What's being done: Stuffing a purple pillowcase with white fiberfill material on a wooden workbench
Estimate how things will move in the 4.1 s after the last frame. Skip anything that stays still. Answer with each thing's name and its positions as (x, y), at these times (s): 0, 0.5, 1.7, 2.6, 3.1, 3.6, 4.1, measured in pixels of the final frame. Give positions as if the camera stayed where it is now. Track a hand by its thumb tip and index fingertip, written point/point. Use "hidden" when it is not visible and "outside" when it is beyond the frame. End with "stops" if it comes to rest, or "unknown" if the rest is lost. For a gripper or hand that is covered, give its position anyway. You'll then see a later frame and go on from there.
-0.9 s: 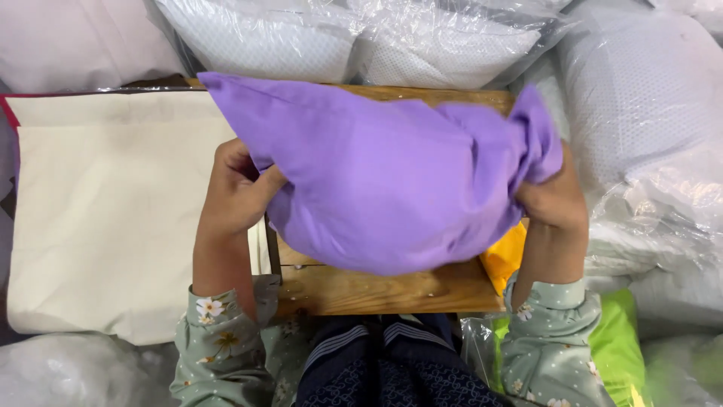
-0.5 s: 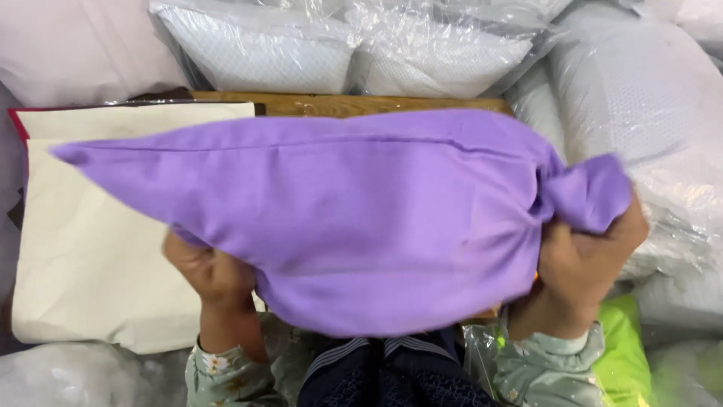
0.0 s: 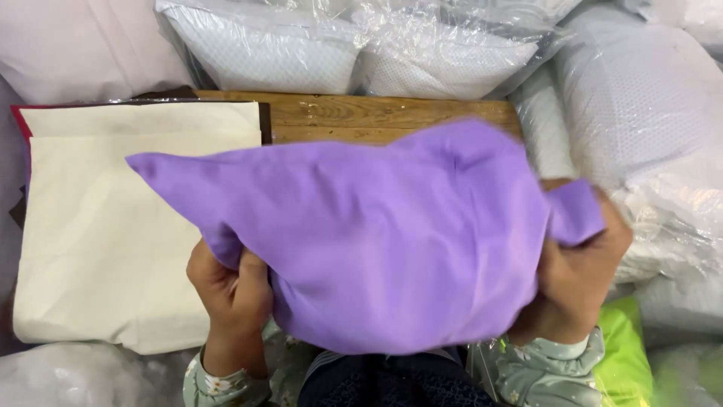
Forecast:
purple pillow: (384, 240) (361, 205) (365, 183) (370, 210) (405, 127) (345, 198) (347, 198)
left hand: (251, 241)/(233, 277) (284, 155)/(256, 126) (369, 165)/(363, 133) (326, 204)/(289, 182) (343, 244)/(351, 200) (207, 211)/(181, 186) (339, 184)/(317, 149)
right hand: (528, 216)/(534, 202) (474, 129)/(513, 84) (367, 152)/(370, 127) (427, 222)/(454, 208) (449, 195)/(453, 149) (374, 267)/(362, 246) (338, 187)/(337, 154)

